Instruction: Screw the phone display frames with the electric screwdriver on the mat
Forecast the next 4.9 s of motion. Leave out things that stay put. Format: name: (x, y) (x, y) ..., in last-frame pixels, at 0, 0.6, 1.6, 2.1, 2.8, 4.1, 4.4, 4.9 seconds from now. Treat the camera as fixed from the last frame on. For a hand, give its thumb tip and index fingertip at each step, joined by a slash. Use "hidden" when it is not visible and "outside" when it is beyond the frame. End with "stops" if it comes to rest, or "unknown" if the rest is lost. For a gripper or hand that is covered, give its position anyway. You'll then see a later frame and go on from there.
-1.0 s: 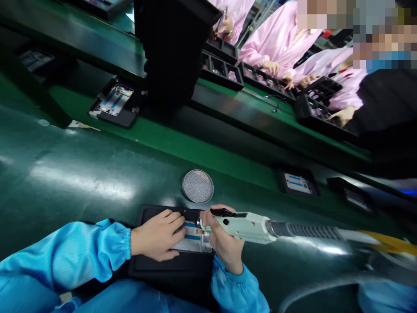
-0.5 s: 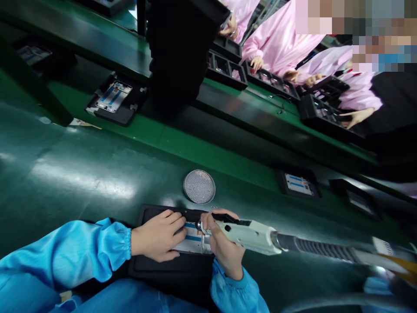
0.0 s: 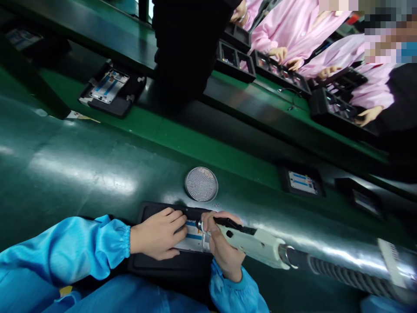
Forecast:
white electric screwdriver: (253, 243) (261, 237) (334, 199) (332, 198) (327, 196) (324, 197) (324, 196) (320, 195)
phone display frame with blue strips: (186, 235) (188, 236) (203, 266) (203, 267) (199, 261) stops
left hand: (180, 252)/(186, 229) (180, 249)/(187, 228) (193, 278)/(203, 265) (192, 277)/(203, 264) (189, 266)/(204, 260) (185, 261)/(210, 261) stops
right hand: (209, 220)/(214, 217) (221, 217)/(229, 210) (302, 192)/(306, 186) (301, 191)/(301, 185) (298, 190)/(298, 185) (296, 190)/(296, 185) (297, 190)/(296, 185) (290, 188)/(293, 183)

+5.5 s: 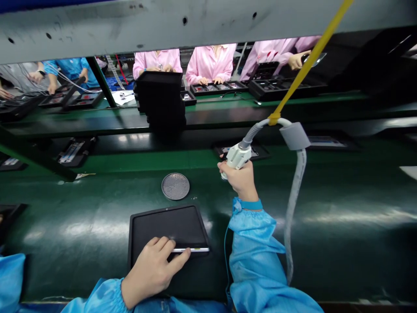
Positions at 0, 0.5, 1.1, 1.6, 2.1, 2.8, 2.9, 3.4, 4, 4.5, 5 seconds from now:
white electric screwdriver: (237, 158) (236, 158) (236, 158) (236, 158) (237, 158) (238, 157) (238, 158) (245, 156) (246, 158) (247, 156) (254, 154)
black tray: (169, 237) (169, 237) (169, 237) (169, 237) (169, 237) (167, 239) (167, 240) (162, 213) (152, 153) (145, 153) (145, 153)
phone display frame with blue strips: (181, 250) (182, 249) (182, 249) (180, 236) (177, 231) (171, 231) (170, 232) (161, 207) (151, 149) (144, 149) (144, 149)
black tray: (246, 151) (246, 151) (246, 151) (246, 151) (246, 151) (246, 151) (246, 151) (246, 151) (246, 151) (217, 148) (210, 149)
phone display frame with blue strips: (246, 151) (246, 151) (246, 151) (246, 151) (246, 151) (246, 151) (246, 151) (246, 151) (246, 151) (220, 143) (218, 142)
left hand: (173, 256)/(188, 249) (171, 254)/(186, 246) (169, 255)/(183, 248) (168, 238)/(179, 228) (171, 252)/(174, 226) (156, 215)/(159, 212) (155, 212)/(158, 213) (139, 192)/(144, 193) (142, 148)/(138, 146) (198, 163)/(195, 158) (188, 160)/(186, 156)
right hand: (219, 163)/(221, 159) (218, 163)/(220, 161) (218, 163)/(220, 162) (217, 163)/(221, 163) (218, 163)/(223, 163) (218, 162)/(223, 164) (220, 162)/(224, 165) (228, 160)/(231, 164) (231, 158)/(234, 162) (230, 159)/(232, 153) (241, 156)/(243, 151)

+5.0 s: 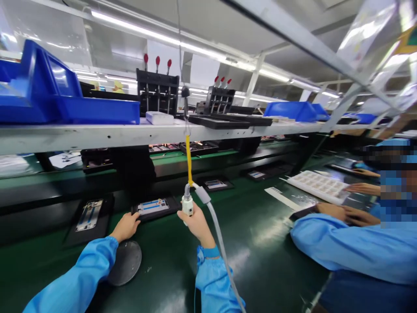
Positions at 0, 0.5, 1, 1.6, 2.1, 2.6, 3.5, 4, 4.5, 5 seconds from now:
white electric screwdriver: (188, 207) (195, 205) (161, 227) (139, 234) (138, 234) (150, 229) (125, 275) (124, 277) (123, 286) (124, 291)
black tray: (155, 209) outside outside outside stops
phone display frame with blue strips: (153, 206) outside outside outside outside outside outside outside outside outside
left hand: (141, 221)/(139, 217) outside outside outside outside outside outside outside stops
right hand: (179, 211)/(181, 205) (183, 205)/(188, 199) (144, 230)/(150, 222) (123, 242)/(128, 235) (122, 242)/(127, 237) (146, 228)/(145, 219) (114, 289)/(112, 276) (113, 291)/(110, 279) (114, 298)/(108, 286) (114, 300)/(109, 294)

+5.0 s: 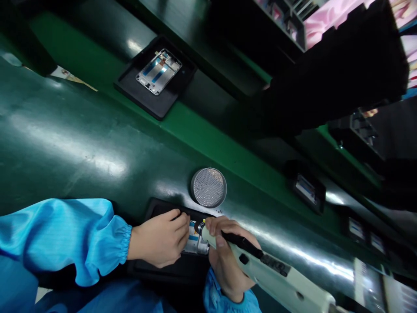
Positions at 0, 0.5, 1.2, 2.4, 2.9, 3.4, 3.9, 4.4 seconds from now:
white electric screwdriver: (267, 273) (316, 282) hidden outside outside outside outside outside
phone display frame with blue strips: (187, 237) (187, 234) (205, 281) (201, 279) (194, 268) stops
left hand: (185, 253)/(189, 228) (181, 252)/(186, 228) (192, 297)/(202, 278) (191, 286)/(205, 277) (180, 270)/(206, 270) (177, 267)/(205, 267) (176, 266)/(205, 267) (180, 268)/(205, 266)
right hand: (218, 232)/(223, 231) (248, 234)/(262, 228) outside outside outside outside (408, 287)/outside (402, 283)/outside

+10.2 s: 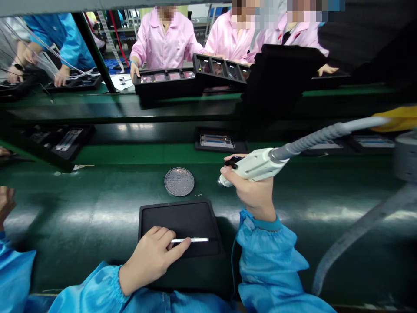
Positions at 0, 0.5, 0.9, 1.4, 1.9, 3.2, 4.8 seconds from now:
white electric screwdriver: (252, 165) (252, 165) (251, 166) (252, 166) (251, 165) (253, 165) (261, 152)
black tray: (180, 230) (180, 230) (180, 230) (180, 230) (180, 230) (177, 233) (130, 141)
phone display frame with blue strips: (182, 240) (183, 239) (182, 240) (183, 242) (182, 242) (175, 227) (127, 139)
black tray: (220, 141) (220, 141) (220, 141) (220, 141) (220, 141) (220, 141) (185, 148)
phone display frame with blue strips: (216, 141) (216, 141) (216, 141) (216, 141) (216, 141) (216, 141) (179, 145)
left hand: (172, 244)/(188, 238) (172, 243)/(188, 238) (172, 245)/(188, 238) (171, 246)/(191, 239) (170, 245)/(190, 239) (163, 207)/(169, 204) (159, 168)/(159, 165)
right hand: (222, 167)/(228, 160) (221, 167)/(228, 160) (222, 167)/(228, 160) (222, 166)/(227, 160) (222, 167)/(227, 160) (224, 166)/(230, 159) (243, 151)/(249, 149)

